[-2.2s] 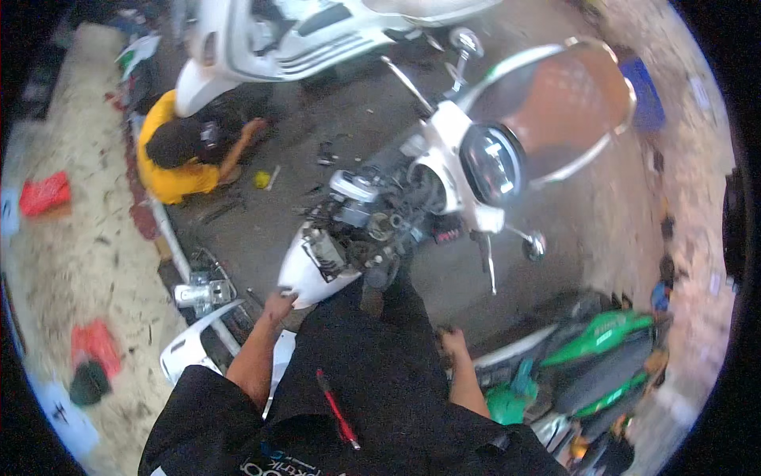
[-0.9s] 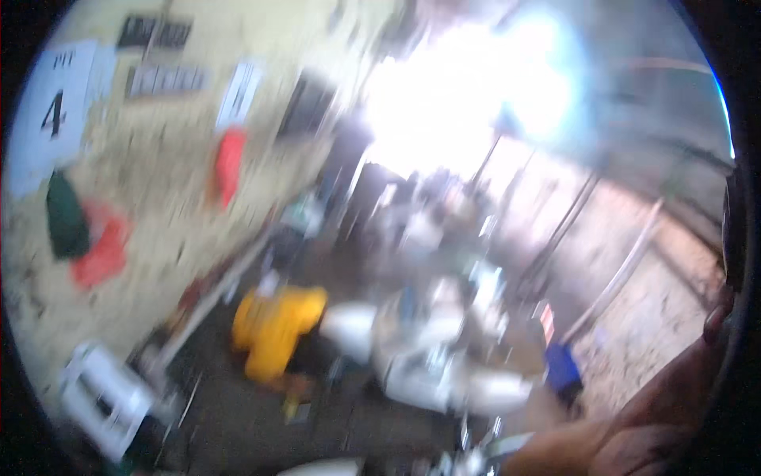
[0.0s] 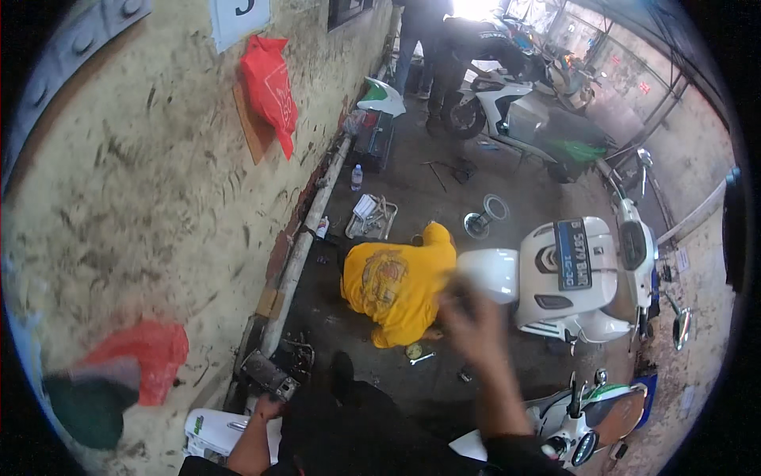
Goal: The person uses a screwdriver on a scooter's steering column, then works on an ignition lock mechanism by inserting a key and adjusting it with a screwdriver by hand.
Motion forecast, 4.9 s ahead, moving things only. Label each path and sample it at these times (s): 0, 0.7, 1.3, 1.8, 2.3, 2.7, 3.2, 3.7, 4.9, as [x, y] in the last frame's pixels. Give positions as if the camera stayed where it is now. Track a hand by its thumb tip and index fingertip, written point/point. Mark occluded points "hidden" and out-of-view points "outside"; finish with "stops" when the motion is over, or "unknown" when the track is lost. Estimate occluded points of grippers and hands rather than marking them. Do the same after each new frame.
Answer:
long green-handled screwdriver: hidden hidden hidden hidden [512, 128] [568, 176] [633, 255] [671, 334] [616, 463]
left hand: [295, 391]/[292, 388] [345, 189]/[343, 191] [412, 140]/[408, 141] [522, 142]/[517, 143] [515, 144]/[511, 142] [559, 152]/[555, 154] [632, 216]/[629, 214] [673, 322]/[671, 325] outside
right hand: [465, 323]/[464, 308] [381, 368]/[384, 372] [468, 215]/[466, 220] [513, 238]/[511, 245] [551, 186]/[546, 191] [561, 194]/[555, 197] [646, 267]/[643, 274] [661, 326]/[656, 329] [629, 452]/[624, 450]

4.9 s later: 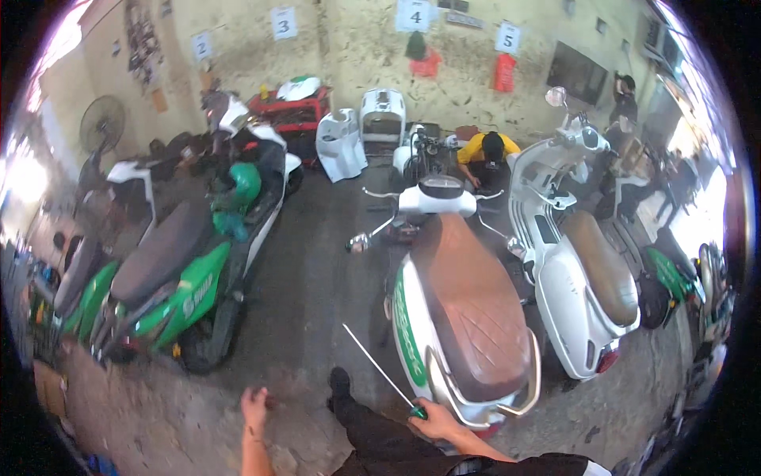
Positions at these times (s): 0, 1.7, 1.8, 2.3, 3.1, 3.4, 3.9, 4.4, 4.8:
long green-handled screwdriver: [388, 377] [405, 187] [405, 186] [410, 183] [409, 183] [411, 180] stops
left hand: [269, 390]/[266, 388] [413, 174]/[416, 178] [414, 173]/[417, 177] stops
right hand: [409, 414]/[415, 399] [377, 200]/[385, 211] [381, 199]/[385, 212] [387, 200]/[389, 212] [385, 199]/[393, 207] [388, 190]/[396, 196] [402, 179]/[403, 183] [407, 177]/[410, 182] [407, 178]/[409, 183]

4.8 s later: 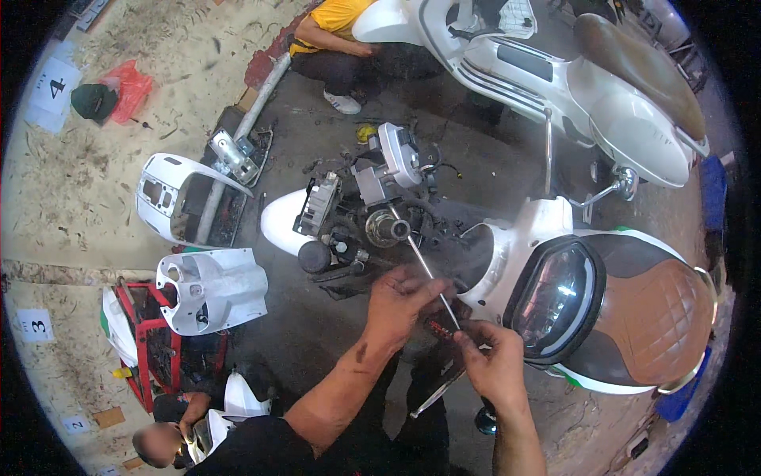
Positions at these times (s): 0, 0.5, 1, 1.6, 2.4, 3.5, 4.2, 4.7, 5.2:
long green-handled screwdriver: [449, 311] [448, 310] [448, 319] [451, 314] [445, 390] [429, 375] [466, 320] [466, 309] [474, 305]
left hand: [436, 279]/[432, 266] [443, 284]/[443, 274] [436, 286]/[442, 276] [448, 298]/[452, 289] [449, 351]/[446, 345] [430, 356]/[429, 348] [453, 294]/[456, 283] [444, 276]/[446, 264] [448, 274]/[452, 260]
right hand: [460, 336]/[465, 328] [450, 336]/[459, 331] [449, 250]/[457, 238] [410, 209]/[407, 215] [637, 316]/[642, 315] [639, 317]/[642, 305] [504, 405]/[514, 384] [519, 383]/[528, 373] [535, 390]/[551, 374]

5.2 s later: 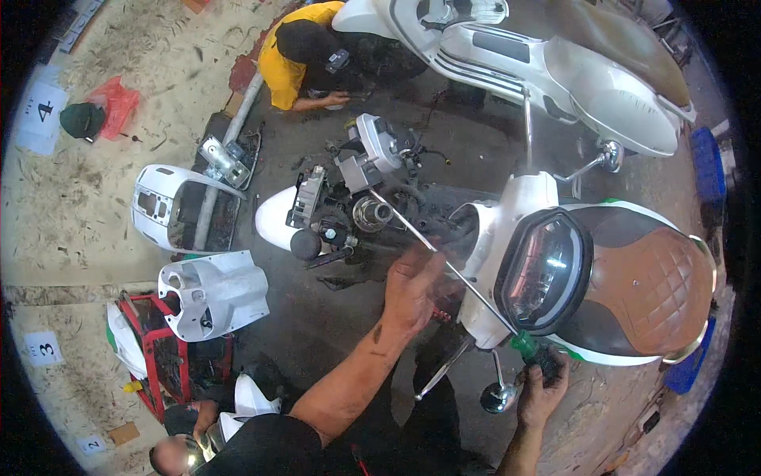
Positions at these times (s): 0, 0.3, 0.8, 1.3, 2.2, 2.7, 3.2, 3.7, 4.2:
long green-handled screwdriver: [465, 282] [462, 285] [462, 286] [450, 288] [442, 289] [432, 288] [424, 289] [424, 285] [415, 286]
left hand: [436, 253]/[439, 239] [431, 254]/[434, 239] [435, 258]/[437, 243] [428, 257]/[429, 249] [376, 295]/[363, 282] [448, 367]/[438, 364] [438, 368]/[430, 366] [433, 356]/[420, 337] [489, 342]/[483, 332]
right hand: [535, 363]/[549, 347] [531, 362]/[540, 347] [531, 364]/[537, 351] [519, 358]/[507, 358] [507, 357]/[513, 347] [498, 355]/[498, 342] [488, 353]/[486, 341] [481, 348]/[492, 335] [497, 355]/[498, 349]

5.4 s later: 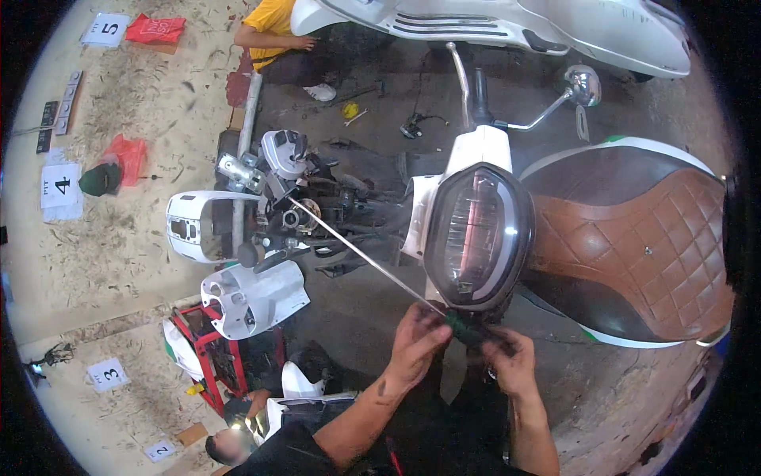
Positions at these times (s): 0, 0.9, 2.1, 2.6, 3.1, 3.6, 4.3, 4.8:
long green-handled screwdriver: [392, 277] [395, 272] [400, 272] [402, 271] [390, 265] [394, 256] [391, 258] [386, 256]
silver ignition lock assembly: [283, 161] [283, 161] [283, 161] [283, 161] [283, 161] [283, 161] [304, 157] hidden
left hand: [454, 332]/[444, 294] [407, 278]/[408, 276] [394, 266]/[397, 255] [393, 264]/[394, 255] [390, 262]/[395, 249] [290, 224]/[273, 201] [315, 170]/[309, 148] unknown
right hand: [471, 356]/[475, 340] [489, 337]/[484, 328] [476, 346]/[490, 324] [480, 340]/[491, 320] [469, 338]/[480, 314] [426, 284]/[421, 277] [407, 276]/[411, 266] [399, 269]/[404, 258]

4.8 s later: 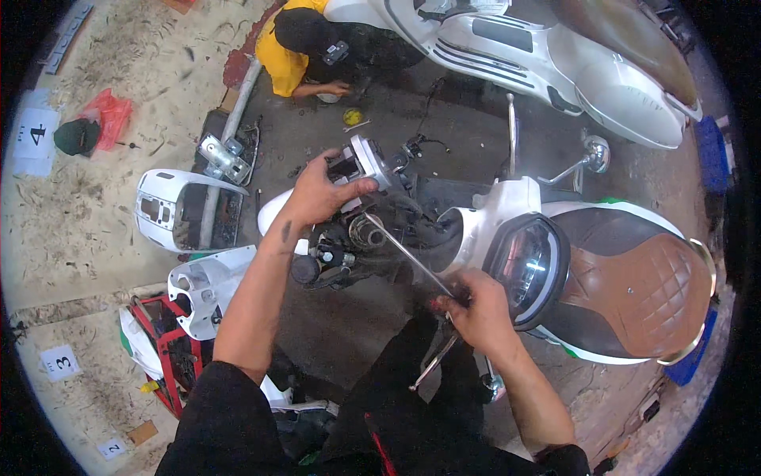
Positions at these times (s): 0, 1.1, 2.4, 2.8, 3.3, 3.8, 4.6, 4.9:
long green-handled screwdriver: [435, 280] [424, 217] [634, 337] [634, 322] [636, 321] [637, 313] [654, 294] [651, 285]
silver ignition lock assembly: hidden [371, 168] [328, 146] [335, 149] [330, 149] [328, 148] [364, 151] [356, 154]
right hand: [448, 293]/[453, 283] [377, 211]/[373, 218] [643, 301]/[634, 302] [637, 291]/[626, 297] [632, 295]/[627, 300] [636, 286]/[630, 286] [662, 275]/[677, 267] [663, 266]/[676, 257]

